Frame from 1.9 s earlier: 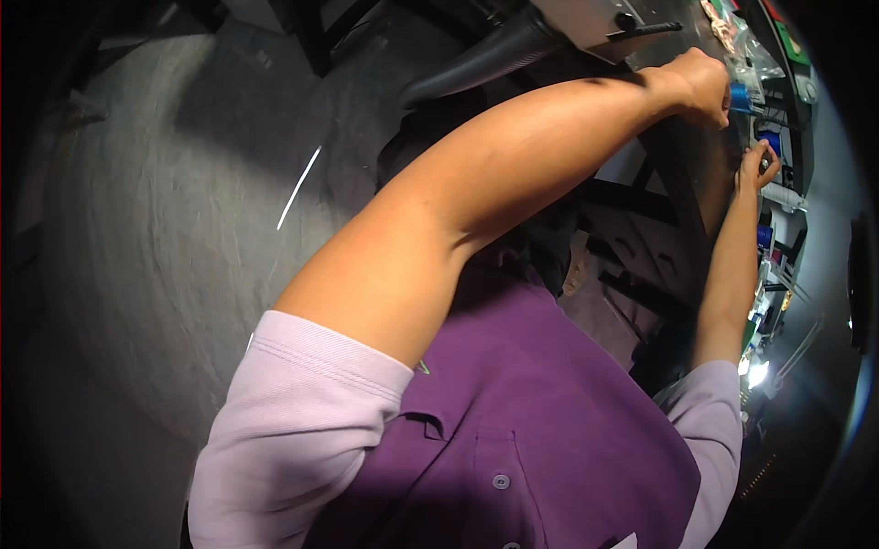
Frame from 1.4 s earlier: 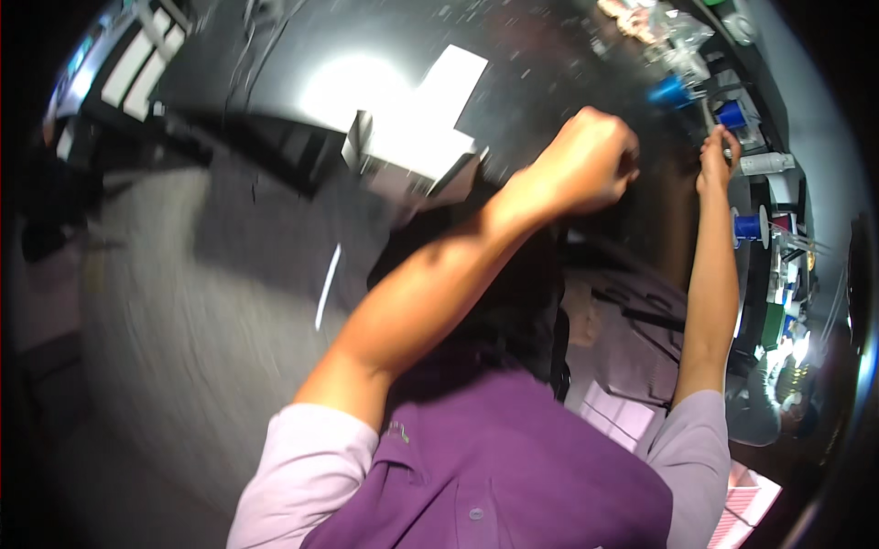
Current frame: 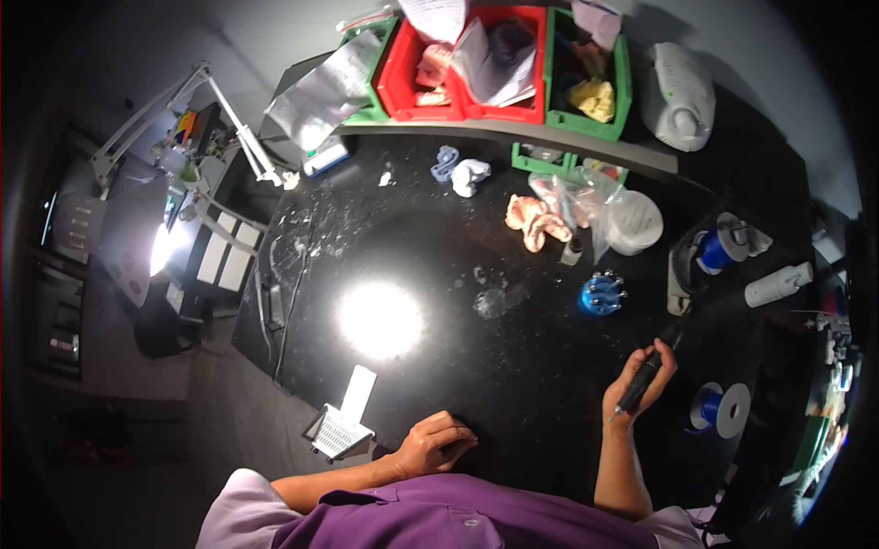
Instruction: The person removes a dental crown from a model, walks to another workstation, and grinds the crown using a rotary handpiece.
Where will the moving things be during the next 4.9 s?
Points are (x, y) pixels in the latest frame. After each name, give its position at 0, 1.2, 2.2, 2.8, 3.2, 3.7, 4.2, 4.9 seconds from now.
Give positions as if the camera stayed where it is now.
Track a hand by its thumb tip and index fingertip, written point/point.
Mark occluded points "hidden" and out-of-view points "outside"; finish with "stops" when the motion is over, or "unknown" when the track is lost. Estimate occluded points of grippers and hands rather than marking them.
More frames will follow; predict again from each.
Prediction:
black rotary handpiece: (641, 380) (638, 374) (634, 378) (629, 345) (668, 305) (671, 315) (634, 337) (602, 379)
left hand: (471, 441)/(471, 436) (469, 443)/(469, 438) (467, 446)/(468, 441) (467, 426)/(467, 424) (478, 418)/(476, 406) (477, 425)/(476, 410) (483, 405)/(483, 401) (516, 385)/(511, 372)
right hand: (640, 349)/(656, 337) (630, 346)/(650, 334) (624, 354)/(647, 341) (614, 320)/(637, 310) (647, 287)/(670, 277) (651, 294)/(671, 284) (619, 318)/(642, 306) (579, 363)/(602, 375)

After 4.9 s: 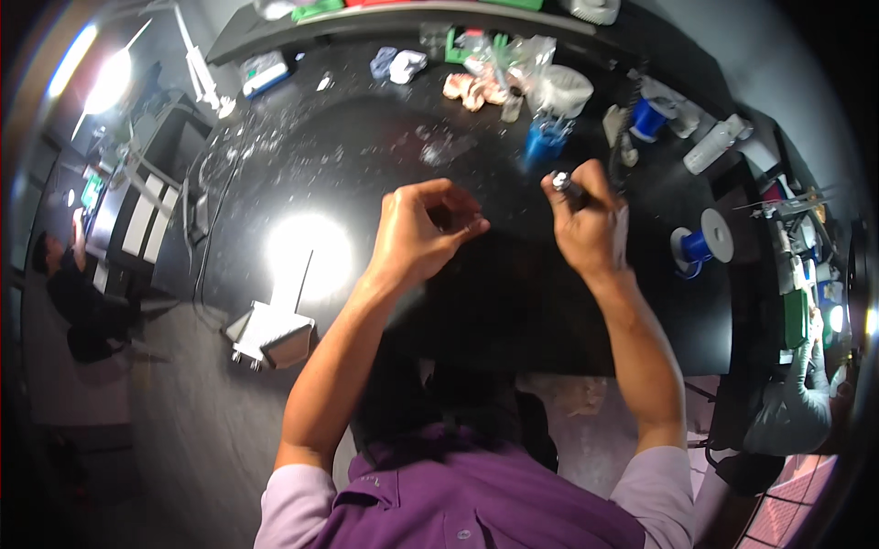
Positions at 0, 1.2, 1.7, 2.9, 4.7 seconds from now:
black rotary handpiece: (573, 192) (575, 202) (578, 203) (583, 216) (524, 235)
small white dental crown: hidden (543, 197) (540, 197) hidden (501, 226)
left hand: (478, 225)/(470, 209) (540, 202)/(546, 189) stops
right hand: (543, 181)/(572, 186) (550, 197)/(564, 204) (546, 195)/(567, 204) (549, 200)/(550, 192) (503, 240)/(507, 224)

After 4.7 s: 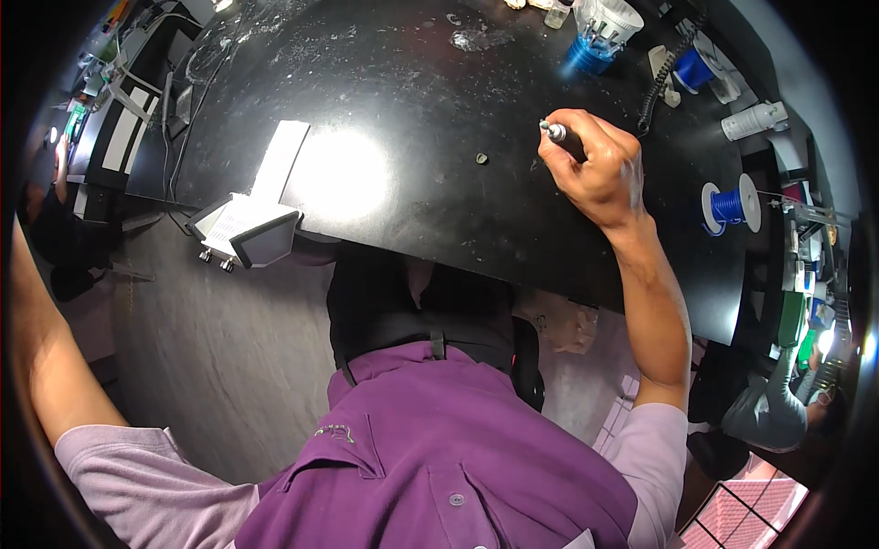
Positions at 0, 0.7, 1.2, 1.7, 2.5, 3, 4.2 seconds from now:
black rotary handpiece: (569, 140) (563, 151) (572, 164) (564, 205) (553, 160) (555, 178) (546, 190)
small white dental crown: (544, 125) (536, 132) (522, 130) (510, 169) (501, 173) (505, 174) (505, 185)
right hand: (543, 141)/(552, 124) (537, 147)/(543, 132) (536, 142)/(539, 129) (508, 177)/(516, 161) (521, 164)/(544, 156) (506, 185)/(554, 180) (490, 216)/(558, 193)

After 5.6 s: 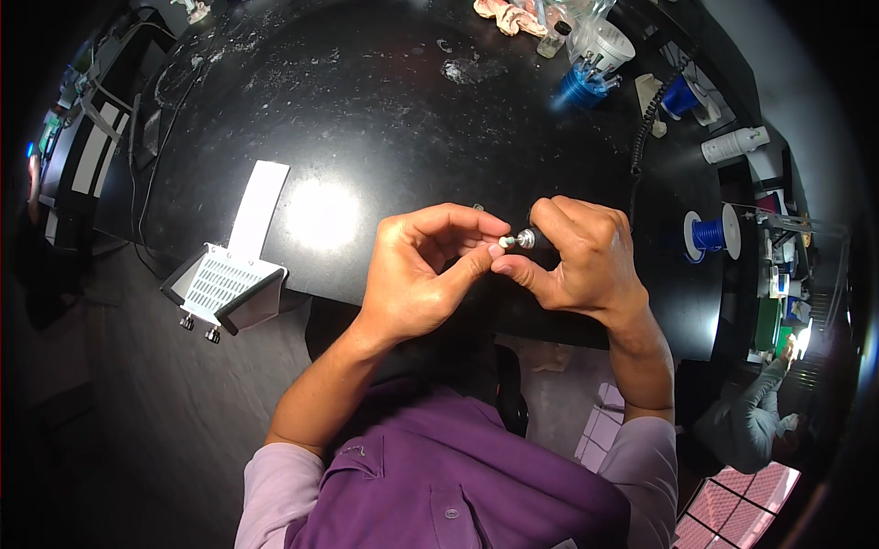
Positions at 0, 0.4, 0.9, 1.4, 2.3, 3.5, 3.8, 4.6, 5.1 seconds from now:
black rotary handpiece: (541, 240) (542, 241) (543, 244) (542, 243) (543, 251) (560, 242) (557, 244) (540, 251) (542, 249)
right hand: (488, 270)/(549, 242) (489, 271)/(550, 244) (490, 274)/(555, 244) (491, 281)/(554, 241) (493, 283)/(554, 247) (509, 252)/(563, 242) (502, 263)/(562, 242) (486, 287)/(551, 250) (488, 286)/(554, 251)

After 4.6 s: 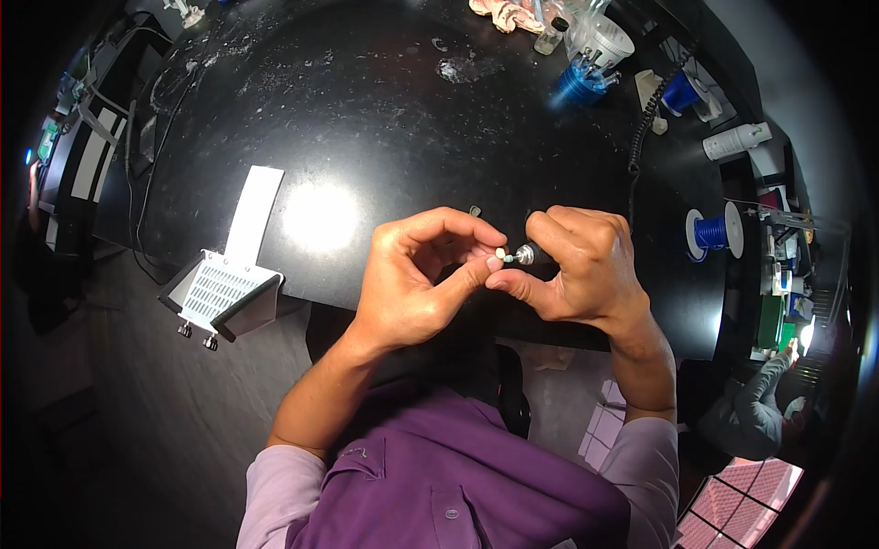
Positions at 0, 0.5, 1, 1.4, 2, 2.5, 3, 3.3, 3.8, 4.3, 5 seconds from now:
black rotary handpiece: (540, 254) (542, 252) (541, 249) (543, 249) (553, 252) (561, 254) (560, 248) (559, 248) (546, 254) stops

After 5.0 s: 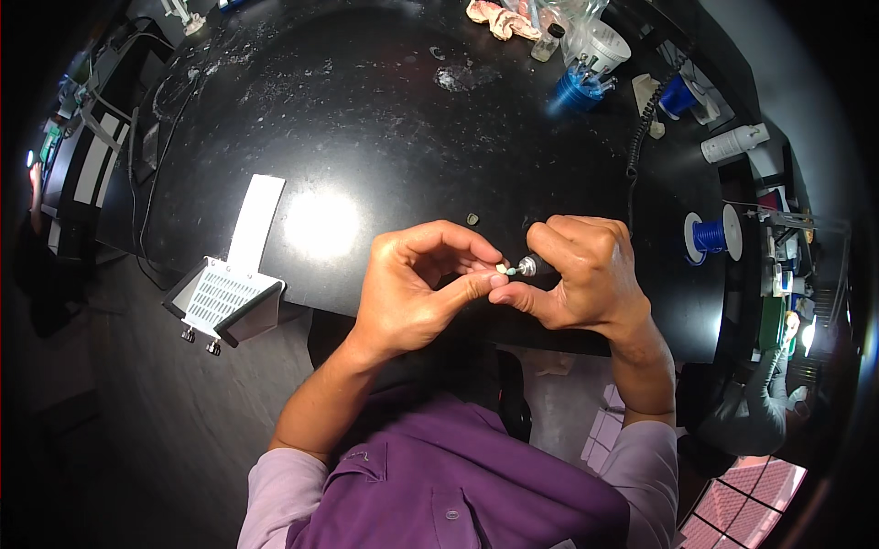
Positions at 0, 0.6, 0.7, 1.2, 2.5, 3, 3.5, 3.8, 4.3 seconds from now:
right hand: (486, 303)/(558, 265) (487, 300)/(557, 264) (487, 299)/(557, 264) (486, 301)/(560, 263) (488, 297)/(555, 256) (488, 296)/(556, 259) (499, 288)/(566, 256) (509, 270)/(563, 254) (494, 299)/(557, 257)

